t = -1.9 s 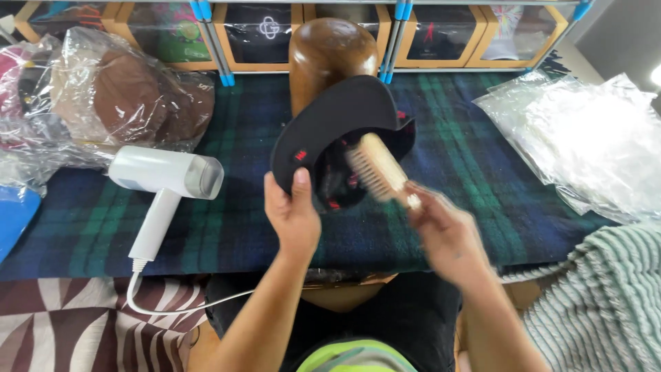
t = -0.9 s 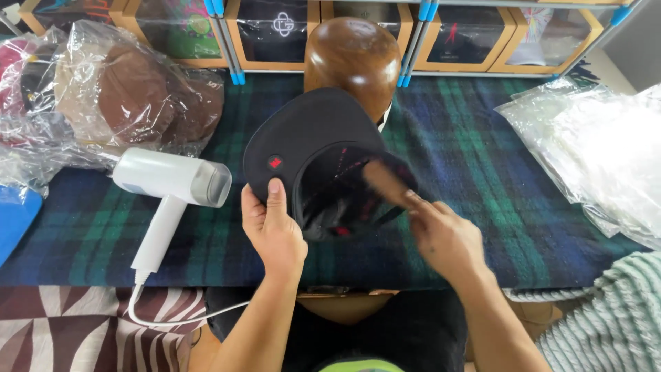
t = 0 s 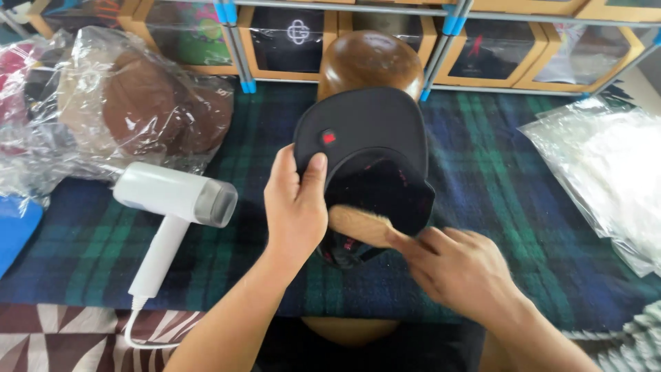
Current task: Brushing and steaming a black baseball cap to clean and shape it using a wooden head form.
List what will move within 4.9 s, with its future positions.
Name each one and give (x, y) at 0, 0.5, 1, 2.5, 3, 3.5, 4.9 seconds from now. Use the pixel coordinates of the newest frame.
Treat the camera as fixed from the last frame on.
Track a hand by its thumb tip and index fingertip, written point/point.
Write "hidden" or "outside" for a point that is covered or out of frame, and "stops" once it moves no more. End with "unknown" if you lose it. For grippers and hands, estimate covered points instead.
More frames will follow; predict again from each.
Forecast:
black baseball cap with red logo: (364, 170) (325, 168) (351, 192) (382, 180) (380, 185) (392, 182) (386, 158)
wooden bristle brush: (374, 230) (465, 211) (423, 160) (358, 208) (399, 186) (366, 191) (379, 200)
left hand: (316, 158)/(316, 156) (260, 183)/(260, 184) (329, 252)/(310, 233) (326, 209)/(324, 206) (334, 212)/(330, 210) (342, 209)/(340, 209) (332, 192)/(334, 198)
right hand: (412, 255)/(388, 232) (481, 250)/(470, 263) (419, 199)/(447, 188) (389, 235)/(375, 228) (422, 207)/(416, 199) (395, 215)/(386, 205) (403, 236)/(393, 219)

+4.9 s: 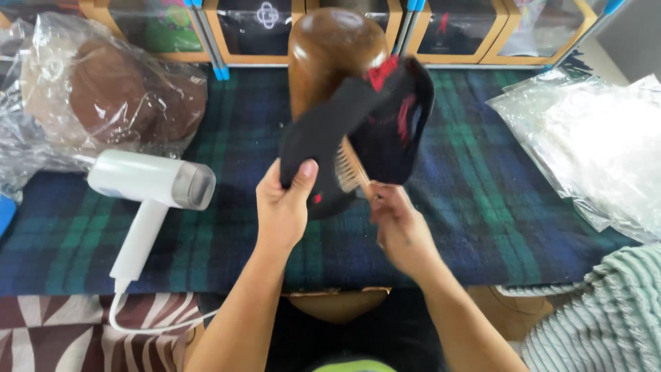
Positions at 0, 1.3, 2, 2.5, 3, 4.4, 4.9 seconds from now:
black baseball cap with red logo: (356, 129) (344, 141) (316, 127) (316, 104) (383, 122) (312, 148) (325, 182)
wooden bristle brush: (355, 174) (441, 58) (373, 168) (385, 196) (342, 217) (431, 168) (426, 157)
left hand: (307, 164)/(309, 170) (318, 162)/(315, 145) (273, 153)/(278, 134) (285, 57)/(276, 91) (377, 89)/(364, 102) (275, 198)/(263, 202) (283, 253)/(278, 253)
right hand: (380, 207)/(369, 192) (401, 122)/(421, 113) (391, 199)/(390, 176) (420, 233)/(418, 206) (366, 231)/(371, 222) (450, 176)/(448, 167) (382, 191)/(394, 198)

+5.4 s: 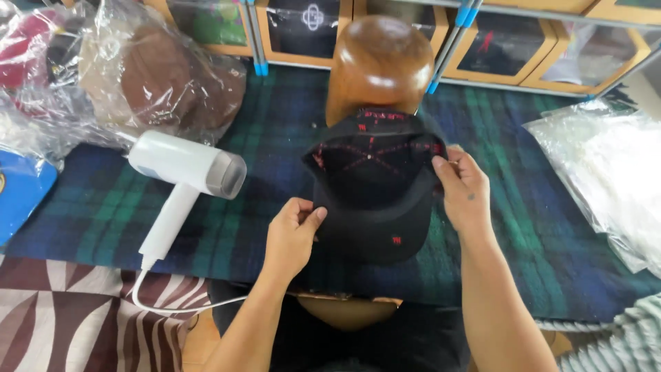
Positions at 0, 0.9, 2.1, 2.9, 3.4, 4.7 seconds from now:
black baseball cap with red logo: (374, 186) (389, 176) (383, 187) (380, 196) stops
white curved cap insert: hidden hidden (386, 168) (381, 181) (379, 177) (383, 173)
left hand: (318, 208)/(316, 212) (333, 193)/(324, 197) (343, 172)/(338, 157) (334, 174)/(336, 178) (336, 149)/(339, 153) (333, 173)/(336, 170)
right hand: (439, 160)/(438, 160) (429, 123)/(433, 111) (439, 156)/(418, 146) (406, 174)/(402, 170) (407, 178)/(392, 159) (366, 212)/(374, 213)

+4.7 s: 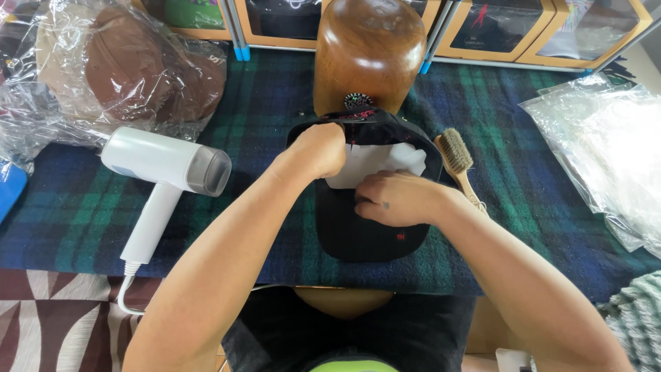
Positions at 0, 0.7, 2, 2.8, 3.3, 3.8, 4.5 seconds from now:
white curved cap insert: (374, 165) (374, 161) (367, 188) (383, 176) (369, 194) (363, 195) (363, 196)
left hand: (321, 167)/(324, 164) (330, 165)/(334, 158) (334, 176)/(342, 166) (354, 185)/(340, 183) (345, 205)/(334, 190) (342, 201)/(331, 181) (361, 198)/(341, 176)
right hand: (357, 208)/(366, 207) (345, 208)/(339, 197) (376, 220)/(383, 218) (364, 198)/(385, 205) (398, 198)/(404, 197) (380, 199)/(395, 183) (372, 203)/(380, 187)

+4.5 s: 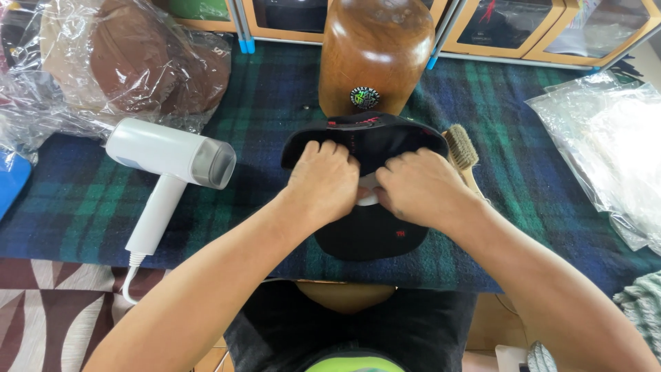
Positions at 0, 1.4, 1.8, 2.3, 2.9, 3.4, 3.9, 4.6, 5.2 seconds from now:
black baseball cap with red logo: (369, 186) (366, 187) (359, 171) (433, 174) (402, 144) (381, 60) (375, 75) (382, 123) (380, 152)
white curved cap insert: (368, 189) (378, 188) (358, 173) hidden hidden hidden hidden hidden hidden
left hand: (366, 191)/(346, 168) (350, 217)/(341, 180) (323, 204)/(308, 183) (421, 293)/(440, 278) (339, 118)/(348, 77) outside (322, 14)/(337, 11) (307, 73)/(318, 61) (303, 105)/(318, 90)
right hand: (377, 195)/(386, 180) (400, 213)/(410, 188) (407, 196)/(431, 163) (476, 155)/(458, 130) (460, 123)/(439, 62) outside (408, 41)/(409, 31) (456, 79)/(432, 87) (449, 110)/(437, 103)

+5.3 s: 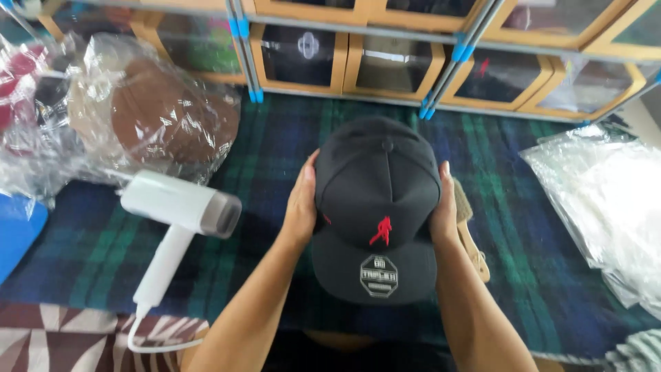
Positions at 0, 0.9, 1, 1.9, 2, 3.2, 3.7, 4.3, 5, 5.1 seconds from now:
wooden bristle brush: (467, 227) (467, 227) hidden hidden hidden (408, 167) (446, 212) (453, 216) (451, 203) (440, 221)
left hand: (308, 167)/(320, 151) (312, 181)/(299, 142) (330, 138)/(341, 116) (337, 123)/(357, 126) (335, 126)/(352, 128) (319, 155)/(329, 133) (324, 221)/(302, 185) (315, 233)/(305, 201) (320, 248)/(314, 215) (320, 250)/(315, 216)
right hand: (444, 169)/(432, 158) (454, 192)/(458, 163) (446, 154)/(431, 125) (429, 130)/(402, 129) (435, 133)/(412, 137) (447, 202)/(427, 172) (448, 239)/(448, 214) (457, 245)/(461, 226) (459, 230)/(450, 216) (450, 238)/(439, 226)

